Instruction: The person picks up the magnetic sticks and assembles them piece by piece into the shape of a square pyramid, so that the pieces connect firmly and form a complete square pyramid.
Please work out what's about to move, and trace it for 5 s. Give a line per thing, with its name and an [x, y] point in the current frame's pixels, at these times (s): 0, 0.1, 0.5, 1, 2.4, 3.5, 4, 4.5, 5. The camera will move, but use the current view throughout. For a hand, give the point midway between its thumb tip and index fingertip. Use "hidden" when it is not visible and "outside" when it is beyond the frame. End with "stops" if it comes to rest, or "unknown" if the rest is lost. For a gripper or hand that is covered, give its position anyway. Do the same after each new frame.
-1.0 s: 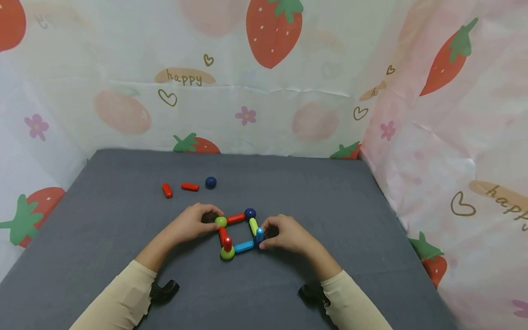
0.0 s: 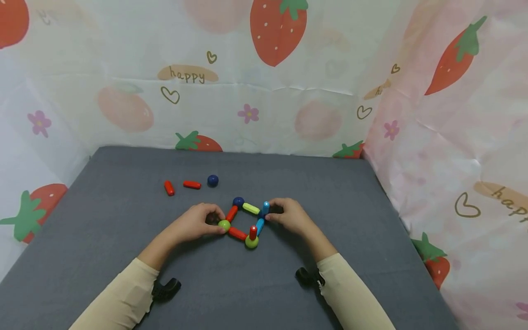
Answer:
red magnetic stick: [169, 188] [169, 188] [169, 188] [169, 188] [169, 188] [170, 189] [169, 189] [176, 188] [199, 200]
left hand: [225, 222] [226, 222] [228, 225] [228, 225] [189, 186] [175, 189] [175, 190] [182, 189] [202, 202]

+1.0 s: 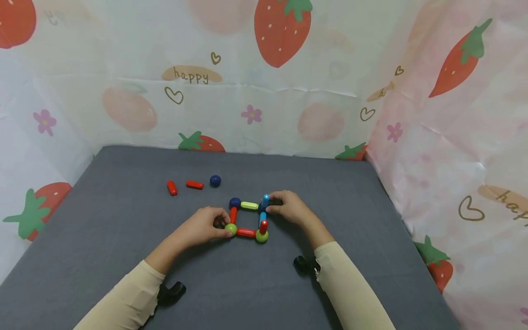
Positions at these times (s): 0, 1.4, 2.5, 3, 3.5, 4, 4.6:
red magnetic stick: [172, 188] [172, 188] [172, 189] [172, 189] [179, 188] [202, 200] [225, 212]
left hand: [230, 226] [191, 186] [178, 188] [178, 190] [185, 189] [205, 202] [226, 212]

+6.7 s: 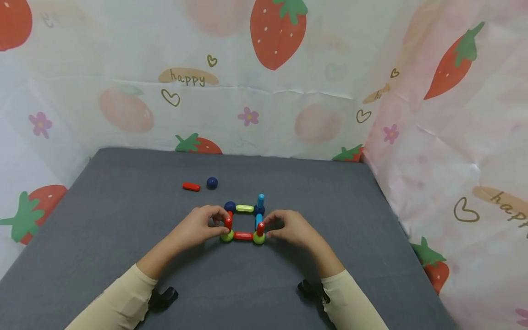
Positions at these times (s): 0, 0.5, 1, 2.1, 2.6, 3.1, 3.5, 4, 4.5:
red magnetic stick: [229, 225] [228, 225] [228, 225] [236, 232] [249, 231] [262, 225] stops
left hand: [229, 223] [224, 218] [226, 202] [225, 211] [224, 220] [231, 228] [233, 231] [231, 228] [218, 211]
right hand: [261, 225] [256, 233] [255, 232] [260, 223] [262, 213] [260, 204] stops

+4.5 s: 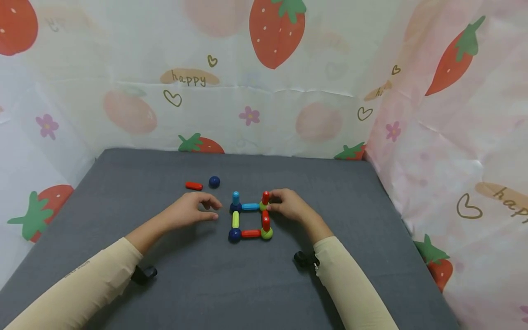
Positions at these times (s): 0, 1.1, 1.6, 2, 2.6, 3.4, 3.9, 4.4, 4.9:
red magnetic stick: [194, 185] [194, 185] [195, 186] [195, 186] [197, 186] [198, 182] [207, 187] [220, 199] [231, 218]
left hand: [220, 209] [201, 181] [202, 184] [202, 185] [203, 186] [203, 182] [212, 187] [223, 198] [233, 214]

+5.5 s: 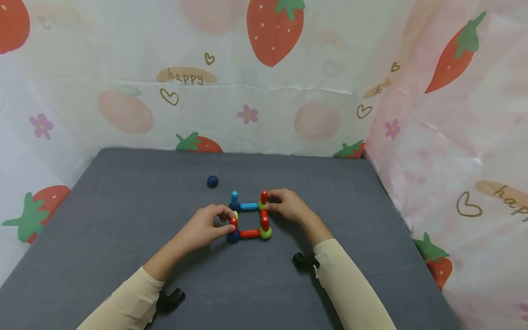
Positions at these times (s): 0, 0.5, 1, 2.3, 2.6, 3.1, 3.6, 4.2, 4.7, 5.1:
red magnetic stick: [266, 223] [266, 223] [266, 223] [257, 222] [253, 223] stops
left hand: [234, 221] [234, 221] [235, 224] [238, 223] [236, 223] [236, 223] [235, 222] [235, 223] [229, 214] [223, 203]
right hand: [260, 201] [264, 197] [265, 207] [252, 219] [248, 219] [248, 219] [248, 219] [248, 219] [254, 214] [263, 197]

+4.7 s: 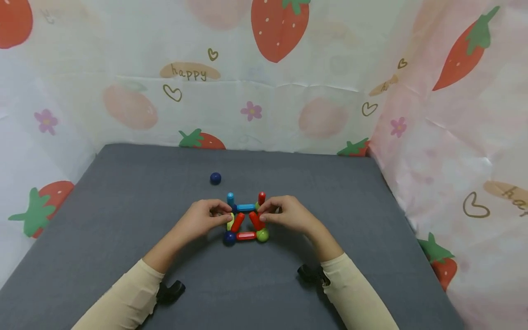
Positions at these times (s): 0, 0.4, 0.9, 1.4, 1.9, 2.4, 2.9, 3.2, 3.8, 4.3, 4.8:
left hand: [232, 212] [226, 200] [230, 197] [233, 198] [238, 204] [240, 206] stops
right hand: [257, 212] [266, 195] [260, 193] [256, 196] [253, 201] [251, 205] [250, 206] [250, 207] [250, 207] [250, 207] [259, 211]

